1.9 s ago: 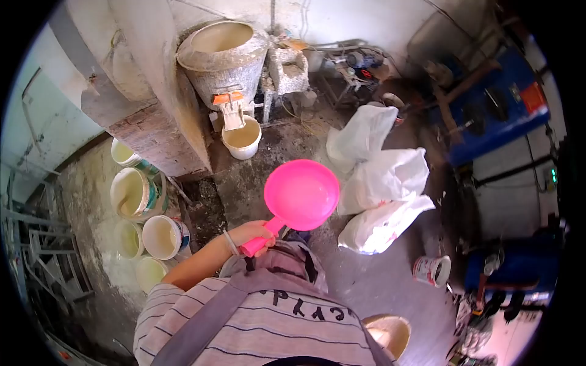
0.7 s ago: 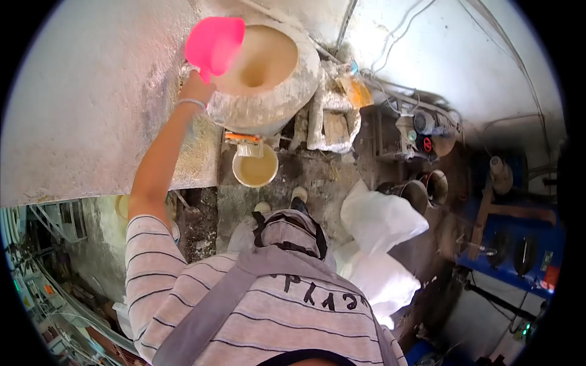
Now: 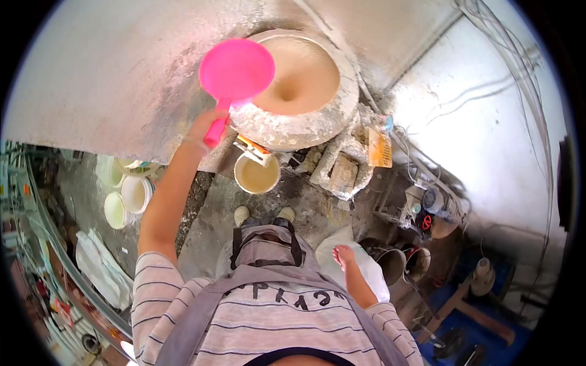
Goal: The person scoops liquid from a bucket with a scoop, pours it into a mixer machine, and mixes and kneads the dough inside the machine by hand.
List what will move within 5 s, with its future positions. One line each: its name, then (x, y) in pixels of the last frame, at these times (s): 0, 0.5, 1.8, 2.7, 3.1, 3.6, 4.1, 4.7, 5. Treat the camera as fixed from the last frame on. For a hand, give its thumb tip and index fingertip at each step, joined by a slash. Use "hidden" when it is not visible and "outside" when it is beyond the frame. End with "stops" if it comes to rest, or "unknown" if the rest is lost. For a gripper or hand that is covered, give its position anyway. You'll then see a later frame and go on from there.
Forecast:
pink plastic scoop with handle: (235, 73) (132, 216) (125, 148) (122, 204) (171, 175) (237, 65) (255, 55) (250, 61) (256, 61)
left hand: (224, 113)/(225, 115) (142, 223)/(147, 226) (131, 157)/(132, 159) (132, 241)/(136, 237) (172, 233)/(173, 227) (226, 120)/(224, 117) (238, 94)/(237, 95) (229, 104)/(226, 104) (237, 107)/(232, 106)
right hand: (336, 246)/(335, 247) (313, 220)/(313, 222) (188, 220)/(193, 223) (256, 206)/(258, 210) (290, 216)/(289, 220) (301, 237)/(300, 240) (306, 206)/(304, 213) outside outside

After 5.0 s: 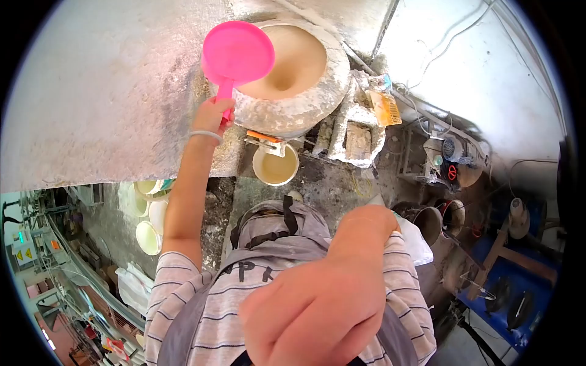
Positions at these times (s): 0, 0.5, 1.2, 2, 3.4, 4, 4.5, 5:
pink plastic scoop with handle: (237, 54) (237, 51) (224, 65) (161, 213) (148, 172) stops
left hand: (234, 100)/(229, 101) (239, 100)/(233, 99) (211, 110)/(217, 108) (166, 261)/(167, 258) (167, 204)/(172, 204) (210, 272)/(196, 248) (240, 288)/(256, 263) (199, 279)/(218, 251)
right hand: outside outside outside (127, 302)/(124, 301) (168, 236)/(173, 234) (202, 257)/(192, 247) (243, 305)/(237, 270) (198, 308)/(182, 282)

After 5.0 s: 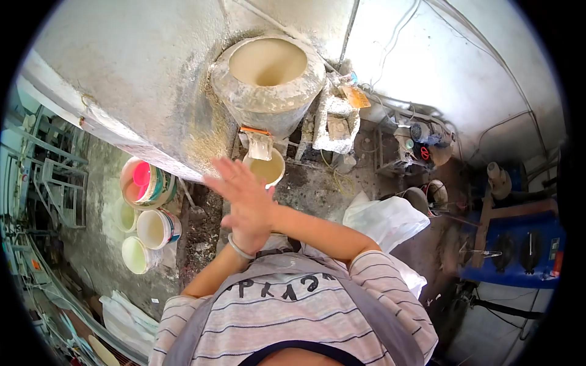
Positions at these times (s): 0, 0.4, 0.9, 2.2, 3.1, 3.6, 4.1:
left hand: (224, 193)/(242, 170) (240, 201)/(264, 192) (207, 259)/(205, 253) unknown
right hand: (221, 228)/(208, 187) (223, 222)/(210, 199) (346, 279)/(349, 278) (374, 351)/(352, 363) (383, 317)/(363, 336) (329, 263)/(330, 265) (317, 197)/(316, 204)

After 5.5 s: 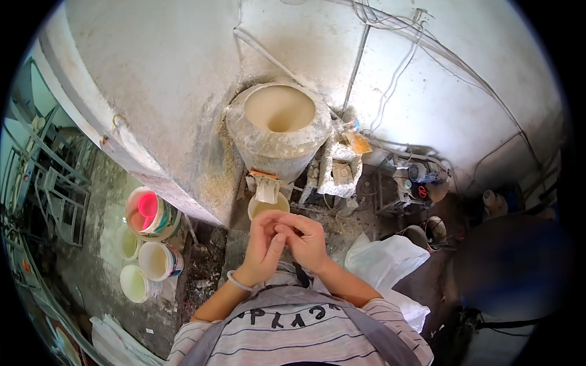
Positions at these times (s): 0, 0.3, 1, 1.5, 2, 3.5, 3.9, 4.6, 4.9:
left hand: (283, 235)/(277, 213) (280, 236)/(276, 215) (260, 251)/(256, 225) (244, 254)/(235, 229) (246, 247)/(254, 230) (266, 274)/(263, 251) (273, 266)/(269, 242) (270, 271)/(267, 251) (268, 271)/(264, 250)
right hand: (280, 228)/(277, 219) (282, 230)/(282, 225) (267, 248)/(260, 241) (249, 246)/(248, 240) (273, 229)/(276, 232) (264, 272)/(260, 268) (269, 257)/(273, 255) (266, 270)/(267, 266) (269, 268)/(273, 265)

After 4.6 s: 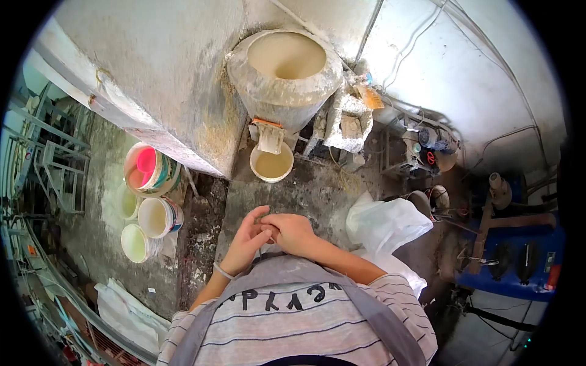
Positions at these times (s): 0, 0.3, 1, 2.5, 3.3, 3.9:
left hand: (269, 232)/(267, 209) (268, 232)/(264, 207) (265, 220)/(264, 193) outside outside/(53, 283) unknown
right hand: (266, 230)/(266, 225) (268, 228)/(273, 225) (288, 209)/(293, 212) (283, 218)/(280, 213) stops

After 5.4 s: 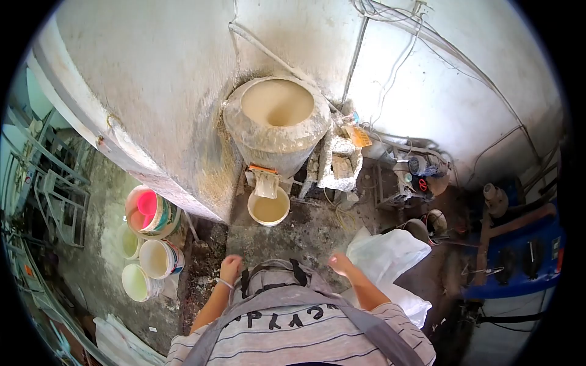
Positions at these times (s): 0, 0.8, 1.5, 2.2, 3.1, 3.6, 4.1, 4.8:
left hand: (239, 259)/(241, 261) (226, 270)/(228, 271) (224, 269)/(225, 269) (259, 273)/(261, 273) (264, 275)/(267, 275) (243, 274)/(245, 273) (163, 242)/(164, 243) (151, 217)/(150, 219)
right hand: (329, 262)/(331, 262) (317, 258)/(319, 266) (304, 144)/(305, 147) (279, 118)/(281, 123) (273, 113)/(273, 119) (261, 133)/(267, 133) (196, 202)/(195, 206) (186, 209)/(184, 223)

